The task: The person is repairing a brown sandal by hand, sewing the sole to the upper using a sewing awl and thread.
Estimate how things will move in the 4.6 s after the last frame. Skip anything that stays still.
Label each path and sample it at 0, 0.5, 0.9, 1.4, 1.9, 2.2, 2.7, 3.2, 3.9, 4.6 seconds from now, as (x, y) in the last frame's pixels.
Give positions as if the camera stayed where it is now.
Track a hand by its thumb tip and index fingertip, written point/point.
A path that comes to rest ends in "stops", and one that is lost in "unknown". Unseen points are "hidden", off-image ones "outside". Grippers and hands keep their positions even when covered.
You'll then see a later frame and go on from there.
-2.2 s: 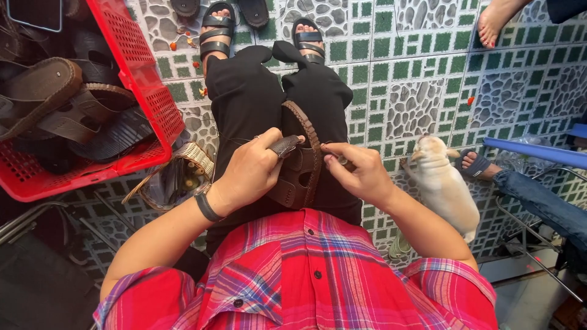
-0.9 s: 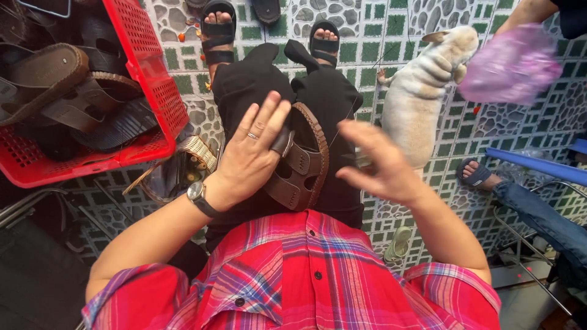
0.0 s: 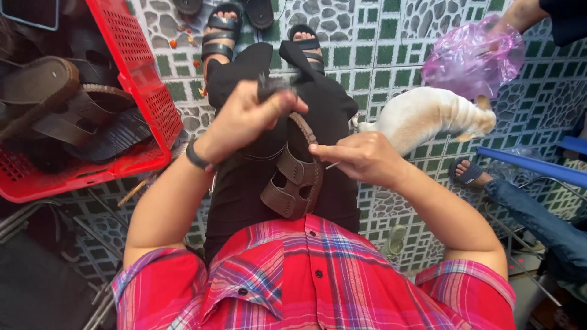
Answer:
brown sandal: (297, 169) (329, 212) (307, 188) (307, 206) (325, 210) (320, 202) (318, 201) (315, 192) (308, 187) (309, 198)
sewing awl: (337, 164) (377, 176) (346, 171) (348, 187) (350, 203) (346, 199) (340, 194) hidden hidden hidden
dark sewing thread: (273, 151) (250, 125) (251, 154) (253, 193) (261, 199) (263, 183) (279, 187) (274, 172) (271, 171) (265, 185)
left hand: (300, 95)/(304, 108) (190, 98)/(194, 96) unknown
right hand: (329, 151)/(316, 146) (348, 173)/(358, 152) (328, 168)/(329, 153) (316, 169)/(318, 140) (339, 201)/(351, 182) (331, 216)/(337, 192) (325, 204)/(332, 173) (320, 196)/(324, 167) (338, 175)/(339, 159) outside

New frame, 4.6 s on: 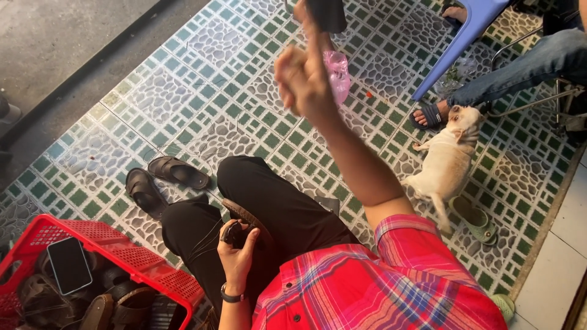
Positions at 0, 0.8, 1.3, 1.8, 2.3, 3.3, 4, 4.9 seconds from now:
right hand: (283, 58)/(300, 13) (208, 186)/(200, 175) stops

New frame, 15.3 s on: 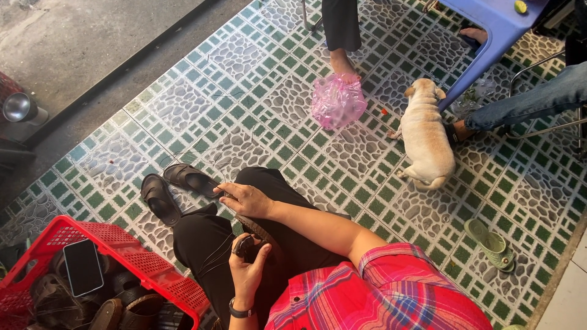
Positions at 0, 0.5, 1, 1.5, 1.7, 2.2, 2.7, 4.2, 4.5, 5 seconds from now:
brown sandal: (261, 238) (261, 238) (262, 238) (256, 253) (256, 263) (249, 238) (248, 239) (231, 224) (242, 228) (250, 237)
sewing awl: hidden hidden hidden (248, 193) (275, 198) (278, 219) (265, 212) (257, 215) stops
dark sewing thread: (219, 250) (219, 250) (219, 250) (217, 256) (216, 258) (213, 264) (250, 225) (198, 249) (204, 255) (240, 230)
left hand: (267, 245)/(259, 243) (267, 245)/(257, 240) (268, 245)/(259, 242) (268, 255)/(257, 256) (265, 252)/(253, 254) (264, 236)/(238, 226) (241, 232)/(236, 233) (235, 222)/(233, 233) (242, 221)/(240, 228) (244, 233)/(239, 225)
right hand: (222, 200)/(216, 191) (222, 200)/(216, 191) (223, 201)/(216, 192) (242, 196)/(233, 190) (267, 200)/(259, 193) (279, 226)/(268, 217) (269, 210)/(259, 210) (262, 213)/(266, 209) (256, 216)/(255, 210) (256, 221)/(247, 211)

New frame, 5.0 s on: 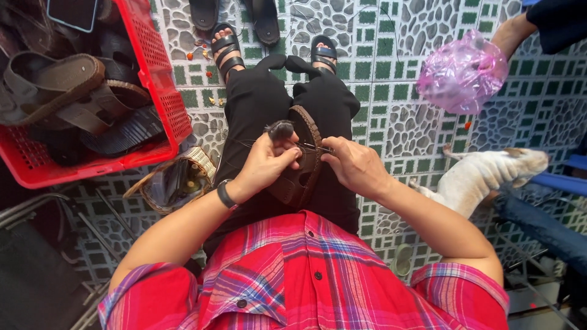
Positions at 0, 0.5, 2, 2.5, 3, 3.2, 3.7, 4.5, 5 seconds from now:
brown sandal: (300, 161) (301, 160) (294, 152) (288, 152) (291, 152) (292, 153) (297, 154) (298, 142) (302, 149)
sewing awl: (326, 150) hidden (347, 148) (323, 149) hidden hidden hidden hidden hidden
dark sewing thread: (298, 148) (326, 148) (319, 139) (267, 132) (260, 142) (226, 118) (241, 125) (253, 128) (255, 135)
left hand: (297, 152)/(298, 138) (310, 151)/(306, 149) (279, 146)/(273, 130) (272, 81)/(279, 102) (151, 126)/(120, 115) (258, 140)/(256, 116) (311, 151)/(293, 145) (304, 155)/(306, 155) (307, 163)/(305, 138)
right hand: (322, 157)/(324, 141) (373, 157)/(343, 141) (330, 152)/(330, 120) (319, 133)/(304, 132) (336, 143)/(324, 137) (340, 142)/(316, 137) (326, 144)/(319, 139) (325, 148)/(318, 138) (329, 147)/(319, 139)

